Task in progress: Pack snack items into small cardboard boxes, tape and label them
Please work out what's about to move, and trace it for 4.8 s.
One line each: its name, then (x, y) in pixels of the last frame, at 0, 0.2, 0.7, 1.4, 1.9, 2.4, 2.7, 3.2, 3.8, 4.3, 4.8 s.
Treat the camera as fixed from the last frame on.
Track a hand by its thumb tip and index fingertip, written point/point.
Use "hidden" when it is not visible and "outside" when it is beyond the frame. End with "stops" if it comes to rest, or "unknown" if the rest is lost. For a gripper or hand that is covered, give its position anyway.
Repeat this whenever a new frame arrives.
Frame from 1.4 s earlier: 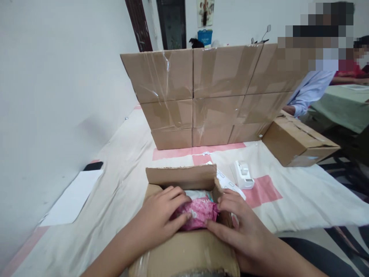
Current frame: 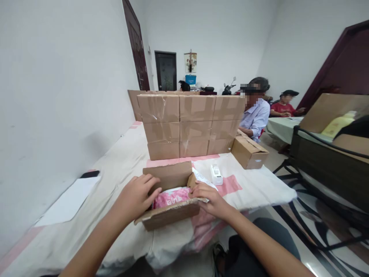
small taped cardboard box: (170, 202) (169, 199) (168, 201) (169, 202) (171, 195) (170, 194) (160, 199) stops
left hand: (160, 188)/(160, 184) (147, 185)/(155, 184) (140, 192)/(155, 185) (143, 189)/(149, 173) (161, 209)/(164, 190) (165, 211)/(173, 196) (229, 200)/(226, 184) (223, 182)/(210, 165) stops
right hand: (194, 201)/(190, 200) (192, 196)/(192, 188) (191, 192)/(190, 189) (187, 185)/(191, 166) (226, 160)/(224, 160) (224, 153)/(220, 157) (221, 153)/(219, 157) (225, 159)/(224, 162) (227, 183)/(226, 184) (222, 184)/(224, 187) (221, 181)/(225, 184)

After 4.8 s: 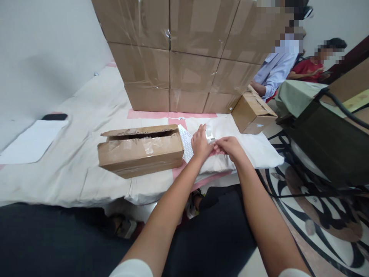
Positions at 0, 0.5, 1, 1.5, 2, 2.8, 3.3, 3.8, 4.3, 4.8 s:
small taped cardboard box: (142, 152) (142, 152) (142, 152) (142, 152) (142, 152) (142, 152) (130, 156) (124, 153) (124, 154) (109, 158)
strip of clear tape: hidden hidden hidden hidden (207, 139) (161, 148) (108, 158) (74, 151) (84, 147) (82, 144)
left hand: (214, 141)/(205, 125) (213, 142)/(205, 126) (213, 143)/(206, 126) (216, 143)/(207, 126) (212, 142)/(212, 143) (206, 165)/(199, 165) (87, 136)/(96, 142) (44, 132)/(56, 136) (72, 144)/(70, 143) (65, 143)/(66, 143)

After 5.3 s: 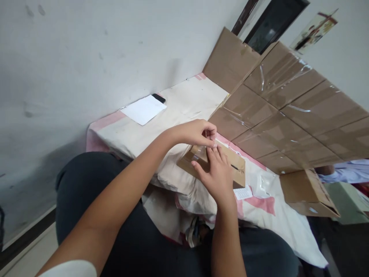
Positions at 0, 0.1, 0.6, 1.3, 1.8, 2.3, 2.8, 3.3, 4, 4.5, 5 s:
small taped cardboard box: (210, 165) (210, 166) (209, 167) (209, 164) (209, 160) (204, 155) (229, 158) (219, 150) (204, 143) stops
strip of clear tape: (203, 151) (203, 151) (204, 151) (204, 145) (210, 143) (210, 143) (210, 143) (210, 143) hidden hidden hidden
white sheet of label stickers: (243, 192) (243, 192) (243, 192) (243, 192) (243, 192) (243, 192) (236, 175) (237, 174) (251, 182) (247, 183) (246, 191)
left hand: (214, 146)/(209, 144) (213, 146)/(209, 144) (212, 145)/(211, 143) (205, 141)/(204, 140) (206, 137)/(208, 131) (207, 140)/(202, 125) (223, 164)/(235, 148) (231, 180)/(241, 168) (244, 200)/(245, 194) (240, 199)/(244, 195) (243, 213)/(245, 204)
right hand: (193, 160)/(206, 145) (193, 159)/(205, 146) (195, 155)/(205, 146) (196, 155)/(205, 146) (240, 160)/(232, 161) (235, 181)/(241, 174) (240, 180)/(244, 175) (237, 184)/(235, 179) (253, 202)/(244, 186) (255, 196)/(239, 185) (257, 208)/(243, 189)

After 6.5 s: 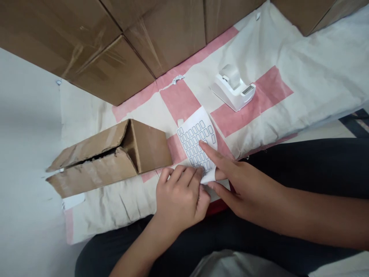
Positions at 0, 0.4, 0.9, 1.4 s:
white sheet of label stickers: (198, 145) (205, 146) (207, 143) (203, 151)
left hand: (202, 184)/(203, 170) (194, 182)/(200, 168) (205, 185)/(207, 172) (192, 175)/(196, 169)
right hand: (215, 180)/(198, 146) (215, 185)/(209, 164) (214, 183)/(197, 163) (217, 177)/(205, 152)

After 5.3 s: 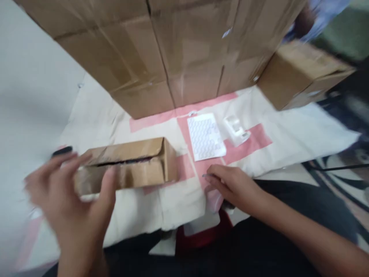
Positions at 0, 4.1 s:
small taped cardboard box: (127, 164) (293, 90)
left hand: (115, 178)/(92, 166) (152, 166)/(150, 154)
right hand: (207, 177)/(212, 184) (272, 129)/(315, 111)

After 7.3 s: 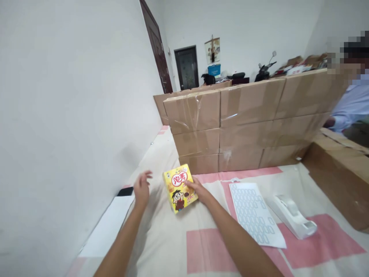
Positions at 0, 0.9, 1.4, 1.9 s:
yellow snack box: (180, 188) (182, 182) (184, 186) (202, 207)
right hand: (181, 182)/(180, 178) (187, 177)/(182, 176) (190, 178)/(185, 180) (206, 200)/(201, 189)

